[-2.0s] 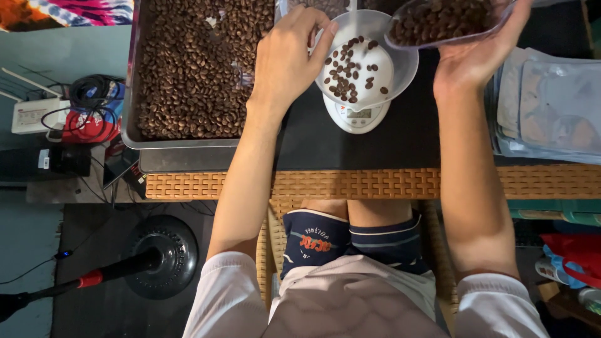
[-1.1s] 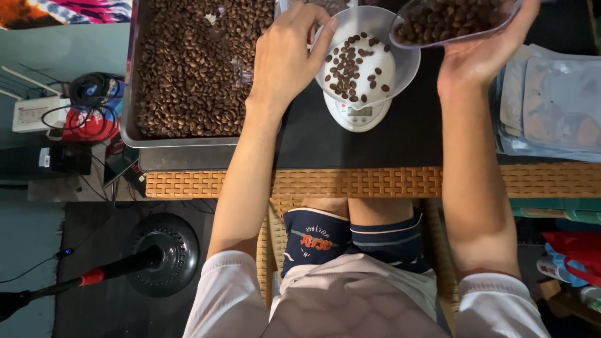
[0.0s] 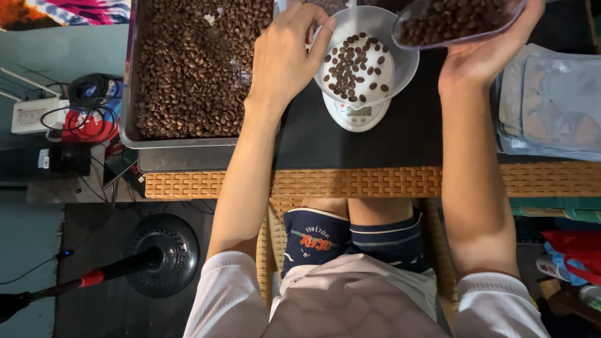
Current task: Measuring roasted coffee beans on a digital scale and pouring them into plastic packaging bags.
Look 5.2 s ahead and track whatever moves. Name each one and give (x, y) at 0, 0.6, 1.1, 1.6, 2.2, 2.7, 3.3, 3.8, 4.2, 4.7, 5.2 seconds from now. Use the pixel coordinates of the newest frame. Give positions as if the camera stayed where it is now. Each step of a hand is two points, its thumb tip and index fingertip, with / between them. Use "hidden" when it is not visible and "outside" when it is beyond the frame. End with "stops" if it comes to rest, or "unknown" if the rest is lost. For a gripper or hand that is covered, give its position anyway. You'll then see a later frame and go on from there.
clear plastic scoop: (462, 20) (460, 19) (460, 21) (462, 20) (460, 22) (455, 15) (450, 17) (451, 17) (454, 20) stops

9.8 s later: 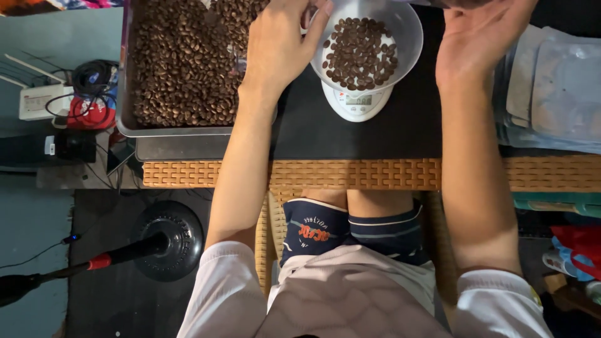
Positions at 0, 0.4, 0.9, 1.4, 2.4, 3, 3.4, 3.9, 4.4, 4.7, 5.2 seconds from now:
clear plastic scoop: (460, 3) (451, 4) (435, 14) (432, 10) (461, 12) (461, 9) (459, 11) (449, 7) (443, 11) stops
left hand: (327, 9)/(313, 19) (326, 4)/(309, 21) (323, 5)/(309, 17) (322, 5)/(307, 16) (325, 7)/(312, 16) (325, 6)/(317, 19) (323, 7)/(316, 16) (326, 3)/(319, 5) stops
right hand: outside outside outside outside (557, 11)/outside outside outside outside/(471, 5) outside/(467, 7) stops

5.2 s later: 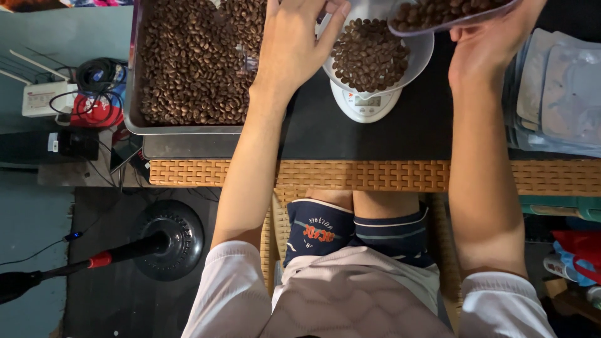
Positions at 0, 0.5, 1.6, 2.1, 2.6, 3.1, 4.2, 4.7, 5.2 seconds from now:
clear plastic scoop: (454, 12) (461, 10) (464, 11) (452, 9) (440, 17) (446, 16) (453, 13) (451, 15) (449, 22)
left hand: (341, 6)/(336, 8) (342, 6)/(333, 11) (343, 6)/(334, 11) (342, 6)/(335, 10) (339, 4)/(330, 12) (341, 6)/(327, 18) stops
right hand: outside/(480, 7) outside outside (533, 2)/outside outside outside/(475, 1) outside/(480, 9) (537, 1)/(481, 8) (532, 2)/(485, 10)

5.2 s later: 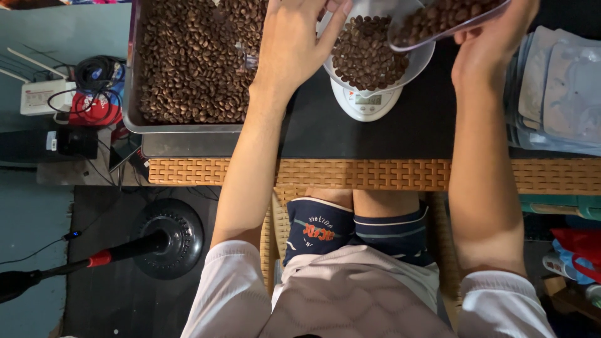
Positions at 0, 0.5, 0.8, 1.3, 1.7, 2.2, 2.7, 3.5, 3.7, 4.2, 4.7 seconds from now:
clear plastic scoop: (451, 18) (455, 13) outside outside (274, 32) (183, 39) (195, 47) (189, 12) stops
silvery plastic zip pouch: (574, 93) (574, 93) (574, 93) (574, 93) (574, 93) (574, 93) (574, 93) (574, 93) (574, 93) (574, 93) outside
left hand: (345, 3)/(331, 13) (342, 5)/(338, 6) (398, 46)/outside (341, 29)/outside (223, 51)/outside (152, 61)/(115, 18) (201, 89)/(158, 66) (232, 35)/(161, 27) (226, 40)/(169, 12) (463, 116)/(471, 96) (548, 142)/(567, 126)
right hand: outside/(487, 6) outside outside outside (373, 68)/(396, 47) (258, 50)/(236, 26) (216, 3)/outside (222, 75)/(211, 46) (230, 71)/(225, 36) (503, 128)/(508, 106) outside

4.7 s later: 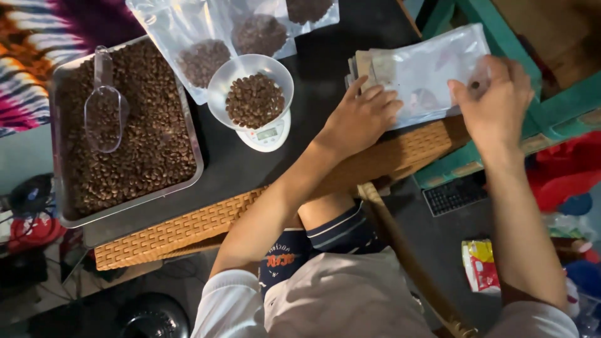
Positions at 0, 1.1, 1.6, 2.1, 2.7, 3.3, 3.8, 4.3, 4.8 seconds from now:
translucent round plastic bowl: (251, 92) (251, 92) (251, 92) (251, 92) (251, 92) (250, 93) (228, 65) (213, 40) (223, 52)
silvery plastic zip pouch: (437, 75) (360, 121) (301, 126) (251, 155) (276, 187) (271, 185) (258, 164) (251, 134) (252, 140)
left hand: (393, 119)/(397, 104) (362, 86)/(349, 96) (294, 94)/(288, 89) (247, 136)/(256, 123) (281, 186)/(279, 151) (275, 182)/(274, 151) (263, 158)/(266, 132) (252, 129)/(250, 101) (254, 134)/(254, 109)
right hand: (453, 86)/(480, 69) (384, 80)/(386, 74) (315, 82)/(319, 83) (271, 118)/(271, 110) (254, 124)/(249, 104) (283, 98)/(280, 73) (268, 69)/(268, 33) (257, 40)/(254, 1) (264, 47)/(269, 10)

